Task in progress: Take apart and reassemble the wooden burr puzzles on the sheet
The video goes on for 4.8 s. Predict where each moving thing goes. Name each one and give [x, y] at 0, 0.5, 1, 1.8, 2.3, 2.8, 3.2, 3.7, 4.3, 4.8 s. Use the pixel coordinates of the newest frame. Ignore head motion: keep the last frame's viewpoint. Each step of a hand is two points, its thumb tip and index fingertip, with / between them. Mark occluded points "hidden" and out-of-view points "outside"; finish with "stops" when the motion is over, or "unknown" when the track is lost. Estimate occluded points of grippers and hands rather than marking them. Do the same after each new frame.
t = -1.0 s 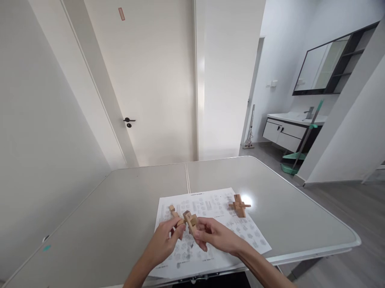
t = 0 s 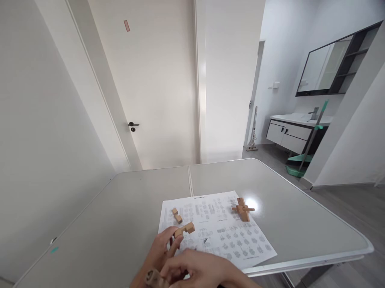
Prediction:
light notched wooden puzzle stick: [177, 215] [177, 215] [177, 215] [174, 206] [180, 206] stops
light notched wooden puzzle stick: [185, 230] [163, 218] [171, 221] [173, 210] [176, 209] stops
light notched wooden puzzle stick: [155, 279] [185, 211] [180, 213] [177, 207] [186, 204] stops
flat brown slotted puzzle piece: [243, 210] [243, 210] [243, 210] [245, 208] [238, 210] [228, 228] [229, 229] [232, 228] [241, 231] [241, 231]
flat brown slotted puzzle piece: [242, 210] [242, 210] [242, 210] [244, 208] [237, 210] [227, 226] [227, 227] [226, 224] [220, 216] [219, 222]
flat brown slotted puzzle piece: [241, 210] [241, 210] [241, 210] [243, 209] [236, 209] [227, 223] [227, 225] [227, 220] [216, 213] [217, 220]
left hand: [181, 237]/[178, 248] [166, 220]/[162, 231] [177, 227]/[170, 221] [180, 207]/[176, 202] [205, 219]/[206, 213] [219, 217]/[222, 221] [218, 218]/[221, 216] [227, 223]/[228, 226] [218, 212]/[217, 218] [219, 217]/[221, 219]
right hand: outside/[170, 285] [191, 217]/[193, 220] [188, 222]/[186, 217] [255, 212]/[256, 212] [241, 205]/[245, 212] [234, 220]/[236, 230] [234, 221]/[236, 230] [238, 227]/[237, 220] [236, 242]/[233, 217] [222, 248]/[228, 207]

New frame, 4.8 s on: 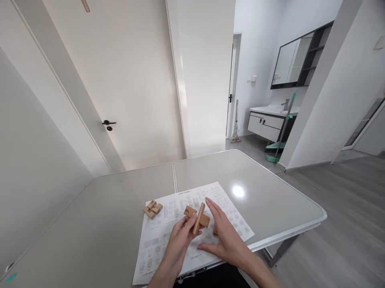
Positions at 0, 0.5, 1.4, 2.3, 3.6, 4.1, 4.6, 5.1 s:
light notched wooden puzzle stick: [153, 209] [153, 209] [153, 209] [153, 209] [142, 215] stops
light notched wooden puzzle stick: [149, 213] [149, 213] [149, 213] [149, 213] [138, 218] stops
light notched wooden puzzle stick: [158, 206] [158, 206] [158, 206] [158, 206] [147, 212] stops
flat brown slotted puzzle piece: [215, 229] [215, 229] [216, 218] hidden [164, 207] stops
flat brown slotted puzzle piece: [199, 218] [224, 219] [218, 217] hidden [169, 204] stops
flat brown slotted puzzle piece: [197, 217] [187, 214] hidden hidden [157, 210] stops
left hand: [197, 214]/[201, 215] [189, 210]/[188, 216] [221, 223]/[217, 208] [172, 201]/[168, 197] [150, 218]/[143, 202] stops
right hand: [202, 244]/[207, 202] [219, 232]/[223, 202] [224, 236]/[219, 207] [225, 228]/[221, 212] [224, 225]/[220, 216] [225, 223]/[221, 216] stops

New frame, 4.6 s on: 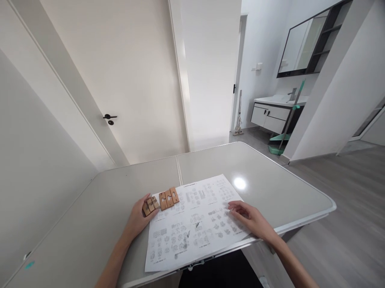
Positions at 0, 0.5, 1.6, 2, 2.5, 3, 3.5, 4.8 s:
light notched wooden puzzle stick: [150, 205] [150, 206] [150, 206] [150, 207] [150, 207] [151, 205] [186, 217] [206, 219]
light notched wooden puzzle stick: [146, 208] [145, 209] [146, 209] [146, 210] [146, 210] [147, 207] [187, 224] [209, 220]
light notched wooden puzzle stick: [155, 202] [155, 203] [155, 203] [155, 204] [155, 204] [157, 202] [189, 210] [217, 217]
left hand: [155, 209]/[151, 195] [155, 210]/[150, 196] [155, 211]/[148, 198] [151, 215]/[143, 202] [150, 215]/[143, 203] [159, 206]/[153, 199] [192, 226]/[188, 208] [212, 230]/[202, 206]
right hand: [232, 210]/[228, 206] [233, 211]/[229, 206] [233, 210]/[229, 207] [233, 211]/[229, 207] [234, 210]/[229, 207] [234, 210]/[230, 206] [234, 210]/[230, 206] [221, 224]/[215, 220]

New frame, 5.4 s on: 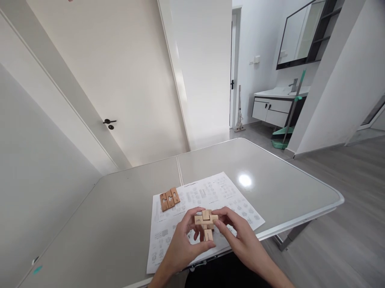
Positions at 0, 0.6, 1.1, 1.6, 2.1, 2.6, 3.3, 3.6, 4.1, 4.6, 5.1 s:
light notched wooden puzzle stick: [207, 226] [198, 224] [192, 221] [202, 227] [204, 229] [205, 234] [220, 178] stops
light notched wooden puzzle stick: [205, 219] [198, 216] [191, 216] [200, 221] [201, 224] [203, 233] [220, 179] [220, 176] stops
light notched wooden puzzle stick: [211, 220] [211, 220] [207, 218] [208, 226] [207, 228] [208, 235] [219, 178] [220, 176] stops
left hand: [216, 243]/[205, 212] [206, 235]/[196, 213] [200, 230]/[189, 210] [208, 241]/[202, 214] [211, 247]/[204, 219] [212, 253]/[208, 218] [173, 195]/[172, 189] [168, 200]/[164, 189] [172, 203]/[168, 187] [171, 204]/[168, 187] [175, 202]/[171, 184]
right hand: [217, 221]/[211, 218] [216, 219]/[213, 212] [210, 226]/[209, 223] [213, 228]/[209, 228] [215, 230]/[208, 225] [212, 228]/[211, 240] [223, 178]/[225, 184] [223, 175]/[225, 181] [214, 181]/[217, 184] [191, 184]/[193, 189] [190, 183]/[193, 189]

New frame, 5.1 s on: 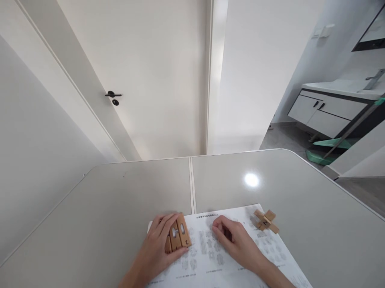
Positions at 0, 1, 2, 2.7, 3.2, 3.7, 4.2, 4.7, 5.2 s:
flat brown slotted puzzle piece: [175, 235] [223, 241] [219, 245] stops
flat brown slotted puzzle piece: [183, 231] [229, 239] [228, 221] [228, 216] [224, 213] [220, 218] [215, 216] [210, 226] [212, 226]
flat brown slotted puzzle piece: [168, 242] [209, 239] [195, 215] [198, 217] [212, 223] [213, 226] [212, 229] [215, 219] [213, 219]
left hand: [182, 247]/[180, 216] [221, 267]/[213, 215] [194, 217]/[191, 215] [196, 219]/[198, 223] [209, 227]/[215, 229] [210, 228]/[217, 230] [213, 230]/[217, 240] stops
right hand: [214, 227]/[216, 237] [224, 221]/[224, 220] [227, 225]/[226, 218] [229, 212]/[223, 218] [226, 223]/[217, 203] [228, 230]/[215, 207] [228, 230]/[214, 210] [222, 236]/[209, 221] [223, 236]/[214, 228]

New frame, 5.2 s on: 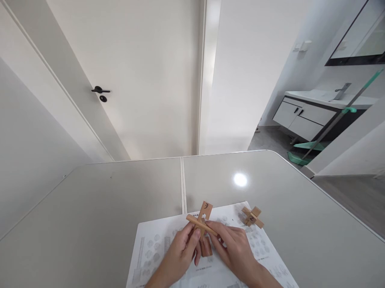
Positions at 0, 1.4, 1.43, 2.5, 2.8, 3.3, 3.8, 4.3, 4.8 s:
flat brown slotted puzzle piece: [206, 246] [205, 232] [205, 232] [210, 215] [216, 205] [210, 216] [210, 219] [211, 223] [206, 225]
flat brown slotted puzzle piece: [202, 225] [190, 212] [190, 212] [185, 219] [188, 219] [191, 218] [194, 220] [200, 226] [199, 225]
flat brown slotted puzzle piece: [203, 218] [189, 207] [189, 208] [182, 214] [185, 212] [188, 214] [191, 217] [198, 220] [198, 217]
left hand: [202, 229]/[207, 237] [192, 217]/[196, 226] [193, 217]/[196, 225] [195, 221]/[194, 226] [196, 222]/[185, 211] [195, 221]/[192, 217] [197, 223]/[196, 216] [200, 229]/[198, 216] [202, 229]/[191, 204]
right hand: [212, 234]/[204, 227] [207, 237]/[209, 237] [207, 236]/[209, 237] [221, 209]/[217, 218] [220, 210]/[215, 218] [214, 221]/[208, 233] [214, 227]/[209, 242] [216, 231]/[222, 252] [213, 219]/[210, 259]

